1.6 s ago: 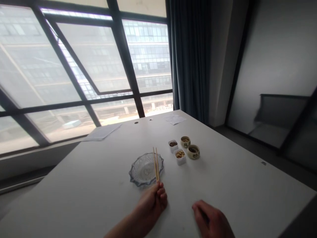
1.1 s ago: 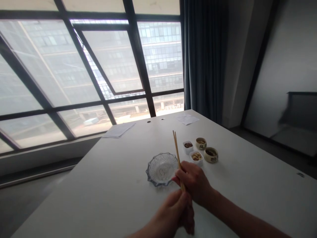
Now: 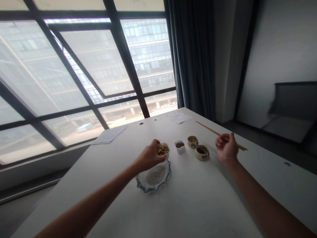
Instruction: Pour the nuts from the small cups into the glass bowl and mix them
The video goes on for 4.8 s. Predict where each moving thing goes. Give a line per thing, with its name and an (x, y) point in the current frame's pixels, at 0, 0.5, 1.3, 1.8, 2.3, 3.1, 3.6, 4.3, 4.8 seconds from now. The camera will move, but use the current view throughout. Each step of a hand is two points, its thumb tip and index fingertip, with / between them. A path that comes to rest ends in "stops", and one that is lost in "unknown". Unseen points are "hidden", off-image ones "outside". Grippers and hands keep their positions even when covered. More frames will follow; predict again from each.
pair of wooden chopsticks: (221, 136) (216, 138) (219, 135) (226, 131) (221, 133) (184, 162) (187, 165) (181, 171) (181, 172)
small clear plastic cup: (162, 151) (144, 170) (182, 151) (189, 156) stops
small clear plastic cup: (180, 147) (180, 147) (180, 147) (180, 147) (180, 145) (146, 164) (147, 162) (155, 165) (155, 165)
left hand: (166, 156)/(162, 146) (138, 172)/(150, 166) (182, 152)/(180, 147) (180, 144)/(178, 139) (182, 144)/(180, 142) (144, 164)/(153, 158) (146, 162)/(154, 159) (154, 169)/(162, 156) (152, 166)/(162, 157)
right hand: (233, 129)/(224, 138) (227, 130)/(219, 140) (231, 128)/(223, 137) (238, 127)/(230, 134) (235, 127)/(224, 135) (192, 151)/(181, 162) (196, 152)/(186, 164) (178, 171)/(173, 173) (182, 168)/(174, 175)

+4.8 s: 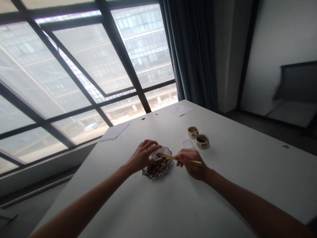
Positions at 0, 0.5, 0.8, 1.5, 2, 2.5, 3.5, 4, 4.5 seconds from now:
pair of wooden chopsticks: (179, 159) (177, 159) (181, 156) (202, 138) (230, 125) (233, 124) (234, 122) (217, 123) (175, 158)
small clear plastic cup: (156, 155) (158, 155) (154, 153) (155, 143) (181, 134) (183, 136) stops
small beige ceramic cup: (193, 132) (193, 132) (193, 132) (193, 132) (193, 132) (193, 132) (193, 132) (183, 122) (155, 154)
left hand: (154, 157)/(163, 148) (156, 157)/(165, 149) (152, 154)/(161, 148) (157, 147)/(158, 137) (182, 133)/(180, 131) (182, 133)/(181, 131) (195, 129)/(194, 127) (184, 123)/(182, 118) (154, 160)/(158, 145)
right hand: (180, 155)/(174, 162) (174, 163)/(168, 162) (181, 150)/(176, 160) (212, 127)/(200, 137) (244, 118)/(230, 124) (248, 118)/(234, 122) (249, 116)/(236, 121) (233, 115)/(222, 123) (174, 156)/(170, 162)

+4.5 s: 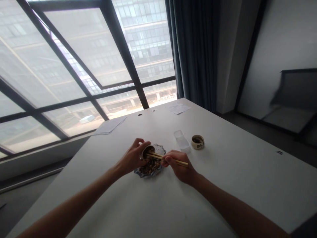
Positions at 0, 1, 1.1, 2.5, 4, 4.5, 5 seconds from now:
pair of wooden chopsticks: (168, 159) (187, 148) (192, 143) (233, 122) (178, 153) (171, 161) (172, 161)
small beige ceramic cup: (148, 153) (145, 149) (150, 146) (191, 132) stops
small beige ceramic cup: (198, 142) (198, 142) (198, 142) (198, 142) (144, 154) (145, 154) (146, 152)
left hand: (147, 158)/(152, 144) (150, 154)/(149, 140) (155, 151)/(152, 136) (194, 128)/(194, 124) (146, 161)/(150, 146) (143, 160)/(154, 150) (144, 153)/(155, 151)
right hand: (167, 157)/(163, 163) (197, 138)/(186, 148) (206, 132)/(194, 141) (251, 122)/(239, 123) (187, 144)/(177, 152) (169, 157)/(164, 160) (171, 155)/(165, 159)

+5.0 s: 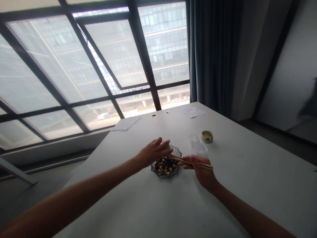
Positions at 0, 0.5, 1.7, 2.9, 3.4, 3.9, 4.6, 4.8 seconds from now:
pair of wooden chopsticks: (191, 162) (194, 162) (240, 134) (213, 149) (233, 137) (242, 134) (253, 130) (252, 130)
small beige ceramic cup: (164, 151) (158, 152) (188, 142) (164, 152) (170, 140) (213, 140) (218, 145) (218, 146)
left hand: (161, 151)/(172, 151) (161, 157)/(162, 144) (187, 151)/(188, 133) (158, 153)/(171, 155) (172, 147)/(173, 133) (214, 138)/(212, 134) (218, 144)/(217, 140) (215, 138)/(215, 133)
right hand: (191, 156)/(184, 160) (198, 157)/(187, 162) (261, 129)/(241, 133) (226, 141)/(211, 148) (252, 131)/(232, 136) unknown

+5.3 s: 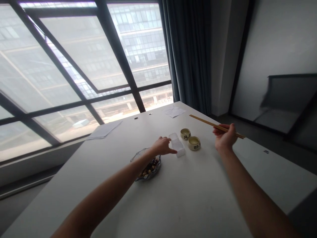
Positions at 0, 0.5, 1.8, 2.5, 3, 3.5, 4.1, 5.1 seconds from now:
pair of wooden chopsticks: (216, 126) (214, 127) (179, 151) (174, 158) (174, 160) (173, 156) (152, 154) (150, 148)
small clear plastic cup: (179, 150) (180, 149) (173, 145) stops
left hand: (173, 145)/(172, 141) (178, 148)/(177, 144) (194, 218)/(196, 205) unknown
right hand: (233, 122)/(221, 126) (230, 122)/(219, 127) (186, 140)/(181, 149) (182, 146)/(178, 155) (181, 148)/(179, 158) (181, 147)/(177, 154) (145, 143)/(151, 157) (141, 145)/(150, 154)

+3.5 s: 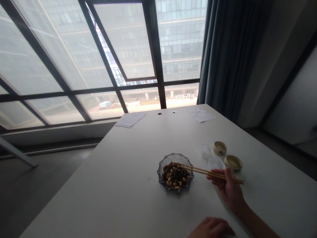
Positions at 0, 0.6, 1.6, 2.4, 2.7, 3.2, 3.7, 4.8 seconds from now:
pair of wooden chopsticks: (211, 173) (195, 169) (191, 161) (190, 160) (188, 162) (184, 163) (186, 162) (188, 161)
right hand: (225, 167)/(213, 171) (189, 154)/(189, 170) (181, 154)/(190, 167) (181, 153)/(188, 164) (177, 157)/(185, 167) (176, 156)/(182, 168) (177, 156)/(183, 166) (179, 158)/(184, 168)

